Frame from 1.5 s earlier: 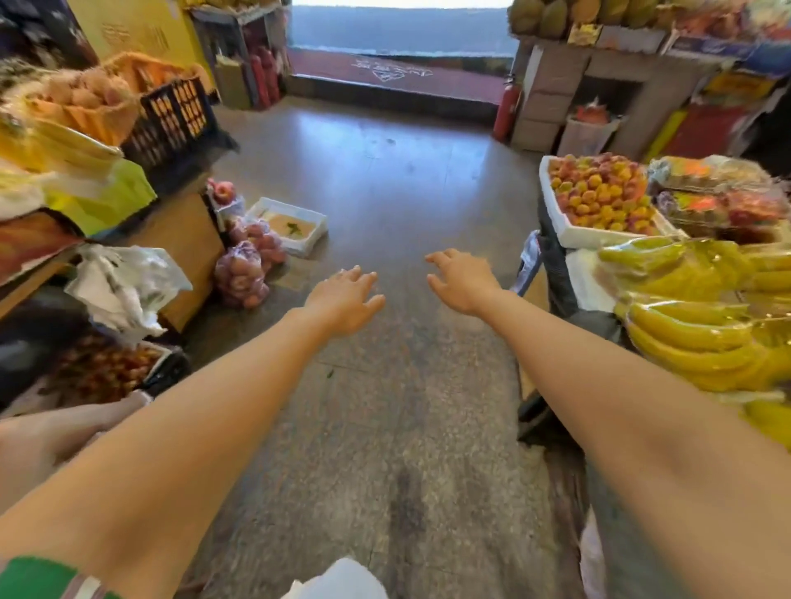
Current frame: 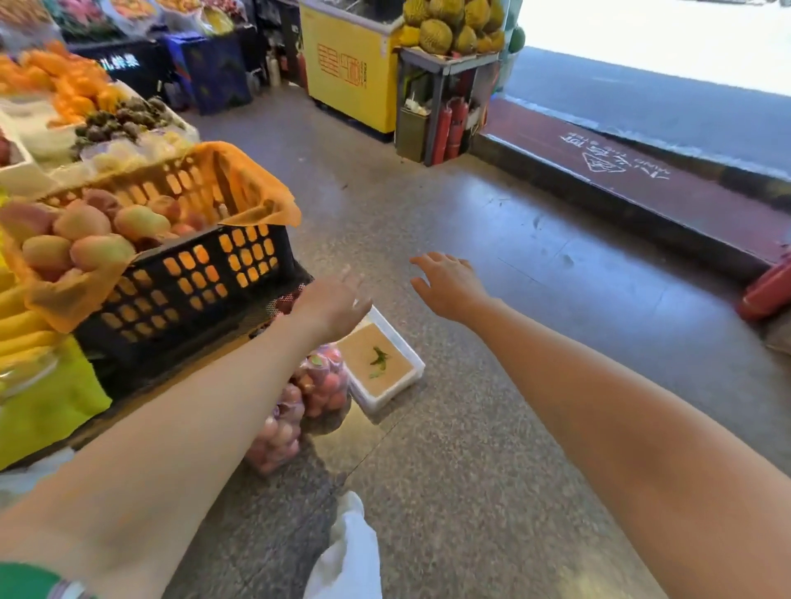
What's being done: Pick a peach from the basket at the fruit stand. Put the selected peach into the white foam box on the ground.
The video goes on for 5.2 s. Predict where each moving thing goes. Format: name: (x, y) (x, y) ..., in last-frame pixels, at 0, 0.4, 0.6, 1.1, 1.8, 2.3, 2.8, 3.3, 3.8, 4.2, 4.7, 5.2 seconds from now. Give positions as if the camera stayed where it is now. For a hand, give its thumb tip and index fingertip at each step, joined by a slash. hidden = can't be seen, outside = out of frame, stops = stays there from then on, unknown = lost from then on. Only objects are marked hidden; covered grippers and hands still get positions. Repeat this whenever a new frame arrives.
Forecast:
small red-yellow peach: hidden (165, 208) (165, 208) (165, 208) (165, 208) (164, 207) (168, 159) (209, 139) (345, 181) (383, 261) (383, 336) (383, 359)
left hand: (371, 295)/(362, 269) (314, 203)/(305, 183) (284, 195)/(267, 173) (254, 196)/(254, 202) (115, 196)/(97, 177) (118, 204)/(102, 188) (159, 161)/(146, 149) (229, 148)/(217, 132) (355, 190)/(350, 180) (393, 267)/(383, 258) (389, 343)/(383, 333) (386, 366)/(381, 355)
right hand: (415, 273)/(413, 256) (344, 193)/(343, 180) (307, 179)/(303, 169) (243, 176)/(247, 184) (170, 195)/(158, 179) (170, 219)/(155, 198) (153, 149)/(174, 168) (239, 131)/(236, 142) (368, 223)/(366, 227) (407, 274)/(408, 270) (402, 338)/(402, 329) (399, 345)/(399, 333)

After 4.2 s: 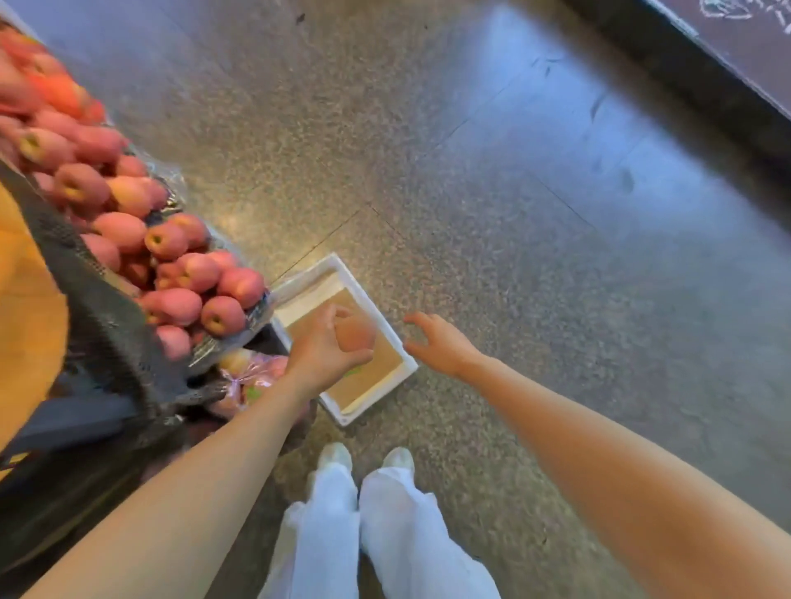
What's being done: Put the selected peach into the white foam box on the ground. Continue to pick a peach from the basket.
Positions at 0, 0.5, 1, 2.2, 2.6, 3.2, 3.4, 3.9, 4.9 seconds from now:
small red-yellow peach: (353, 333) (359, 347) (360, 354) (354, 361) stops
left hand: (375, 352)/(354, 316) (369, 358)/(359, 340) (364, 364)/(358, 346) outside outside unknown
right hand: (404, 341)/(405, 317) (388, 345)/(389, 325) (383, 338)/(383, 318) outside outside outside outside outside outside

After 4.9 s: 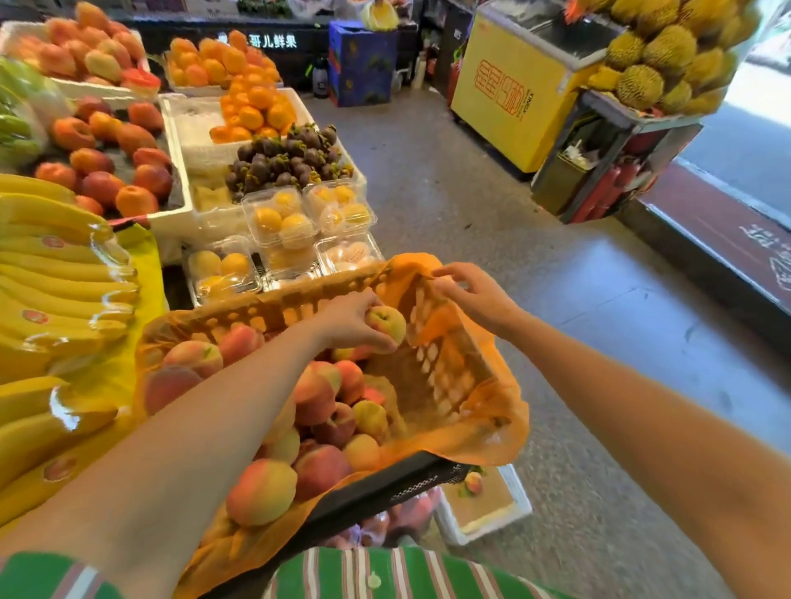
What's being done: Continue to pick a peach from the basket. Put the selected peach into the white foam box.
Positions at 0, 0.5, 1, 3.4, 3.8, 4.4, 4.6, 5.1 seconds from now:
yellow blushed peach: (384, 326) (409, 364) (402, 358) (390, 358) stops
spotted pink-yellow peach: hidden hidden hidden hidden hidden (507, 367) (621, 406) (594, 475)
left hand: (400, 344)/(386, 312) (412, 371)/(404, 346) (410, 351)/(403, 338) unknown
right hand: (435, 279)/(430, 277) (441, 309)/(436, 286) (436, 316)/(434, 286) (417, 411)/(409, 397) (375, 361)/(371, 355) (497, 389)/(493, 347) (609, 420)/(607, 384) (585, 485)/(584, 459)

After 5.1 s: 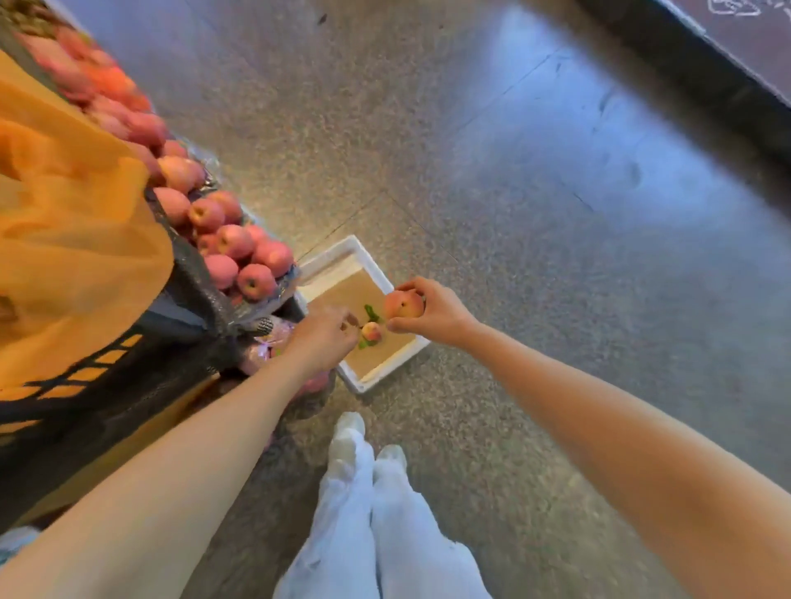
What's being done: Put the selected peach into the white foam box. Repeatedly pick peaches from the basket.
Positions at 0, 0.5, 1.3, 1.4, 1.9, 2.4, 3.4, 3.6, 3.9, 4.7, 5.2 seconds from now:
spotted pink-yellow peach: (403, 308) (391, 334) (383, 347) stops
red and yellow peach: outside outside outside outside outside outside outside outside outside outside (63, 262)
left hand: (355, 329)/(355, 322) (361, 350)/(360, 341) (360, 358)/(358, 351) (365, 353)/(365, 349) (361, 311)/(370, 304) outside outside outside outside outside outside
right hand: (383, 325)/(394, 291) (383, 342)/(391, 324) (389, 341)/(394, 332) (394, 338)/(396, 331) (395, 289)/(385, 286) outside outside outside outside outside outside

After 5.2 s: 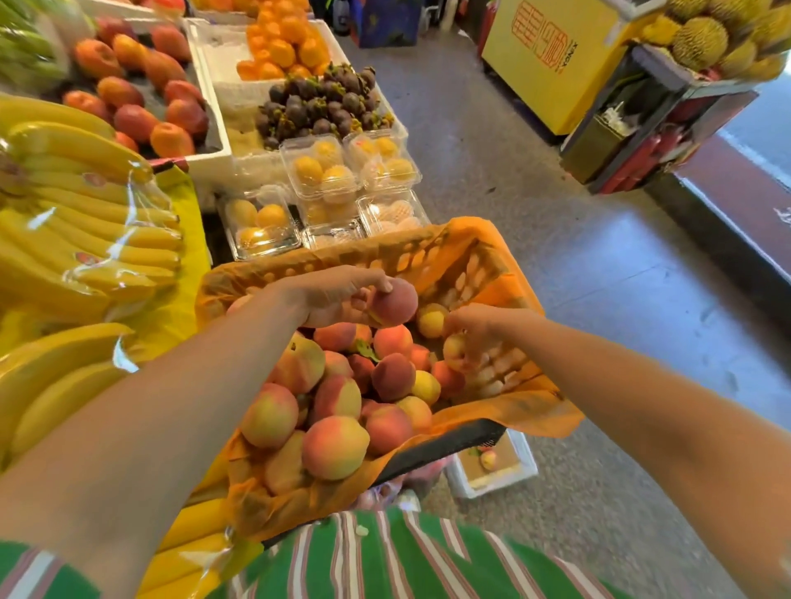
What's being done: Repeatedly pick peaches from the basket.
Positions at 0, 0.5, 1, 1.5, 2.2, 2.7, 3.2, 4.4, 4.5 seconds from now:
dark red peach: (393, 301) (411, 297) (448, 305) (451, 293) (442, 290) stops
pale yellow-pink peach: (298, 364) (298, 364) hidden hidden (301, 368) (302, 361) (325, 311) (379, 322) (389, 320)
red peach with yellow side: (336, 399) (336, 399) (336, 399) (336, 399) (336, 399) (340, 394) (389, 327) (478, 380) (482, 387)
left hand: (392, 286)/(391, 291) (412, 290)/(416, 289) (455, 300)/(442, 286) (454, 293)/(444, 281) (321, 371)/(320, 355) (318, 380)/(299, 335) (314, 303)/(327, 310) (389, 316)/(388, 311) (400, 318)/(401, 309)
right hand: (466, 362)/(445, 335) (456, 321)/(441, 316) (492, 299)/(503, 268) (490, 306)/(505, 259) (353, 376)/(343, 365) (325, 398)/(334, 367) (381, 302)/(368, 328) (478, 379)/(458, 372) (461, 357)/(449, 351)

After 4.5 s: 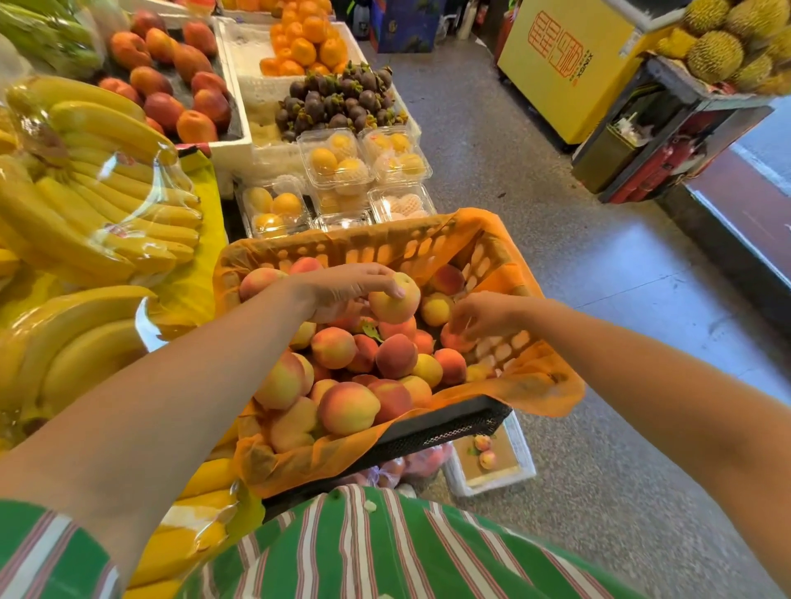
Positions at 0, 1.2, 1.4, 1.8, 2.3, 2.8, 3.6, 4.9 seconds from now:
pale yellow-pink peach: (394, 298) (464, 305) (464, 306) (464, 306) (464, 306) (464, 306) (464, 306) hidden
large yellow-pink peach: (349, 409) (349, 409) (349, 409) (352, 410) (358, 374) (373, 296) (405, 296) hidden
dusky red peach: (397, 356) (397, 356) (397, 356) (397, 356) (400, 354) (447, 321) (480, 351) (476, 347)
left hand: (405, 294)/(406, 288) (457, 298)/(453, 291) (424, 310)/(418, 316) (366, 407)/(366, 383) (373, 390)/(376, 354) (390, 278)/(387, 283) (417, 297)/(415, 290) (324, 251)/(330, 243)
right hand: (462, 339)/(451, 334) (495, 303)/(496, 272) (464, 291)/(457, 267) (394, 357)/(384, 331) (396, 365)/(385, 339) (435, 306)/(424, 317) (467, 351)/(454, 333) (410, 295)/(409, 279)

